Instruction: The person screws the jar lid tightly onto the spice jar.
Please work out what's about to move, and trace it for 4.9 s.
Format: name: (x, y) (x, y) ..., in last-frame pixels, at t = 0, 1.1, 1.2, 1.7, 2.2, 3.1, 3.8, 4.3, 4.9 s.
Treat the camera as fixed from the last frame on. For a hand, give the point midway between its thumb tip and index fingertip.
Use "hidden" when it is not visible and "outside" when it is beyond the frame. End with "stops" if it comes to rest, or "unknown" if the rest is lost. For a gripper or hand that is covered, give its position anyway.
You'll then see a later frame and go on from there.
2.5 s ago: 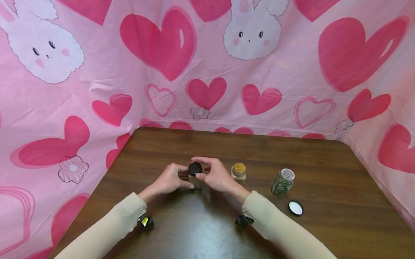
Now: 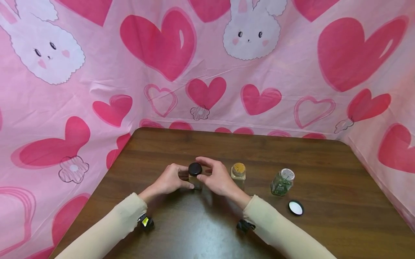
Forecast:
left hand: (195, 182) (195, 183) (194, 182) (191, 176) (180, 181) (194, 197) (212, 201) (220, 197) (228, 190)
right hand: (195, 169) (201, 175) (202, 176) (205, 180) (208, 184) (217, 192) (222, 196) (231, 200) (243, 202)

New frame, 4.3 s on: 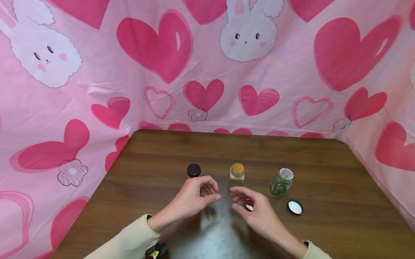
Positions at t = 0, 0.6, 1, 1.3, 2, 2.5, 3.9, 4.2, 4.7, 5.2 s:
left hand: (219, 197) (227, 191) (230, 185) (231, 182) (232, 178) (234, 180) (233, 183) stops
right hand: (230, 200) (242, 202) (248, 203) (250, 204) (254, 204) (254, 204) (250, 205) stops

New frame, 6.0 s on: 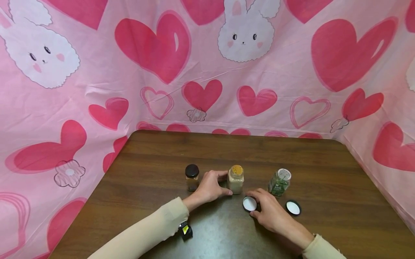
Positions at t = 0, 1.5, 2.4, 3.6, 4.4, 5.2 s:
silver jar lid with white liner: (250, 204) (250, 204) (251, 203) (253, 195) (254, 189) (254, 185)
right hand: (249, 208) (248, 209) (249, 207) (252, 198) (253, 192) (252, 187)

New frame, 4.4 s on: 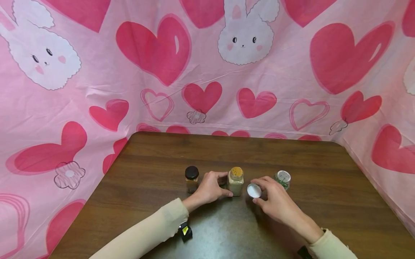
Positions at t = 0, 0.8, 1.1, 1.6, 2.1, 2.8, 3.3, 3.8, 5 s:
silver jar lid with white liner: (254, 191) (254, 186) (254, 185) (253, 183) (251, 180) (249, 179) (250, 178) (250, 177) (248, 174)
right hand: (253, 193) (252, 189) (252, 188) (252, 186) (248, 183) (247, 181) (248, 179) (248, 177) (245, 173)

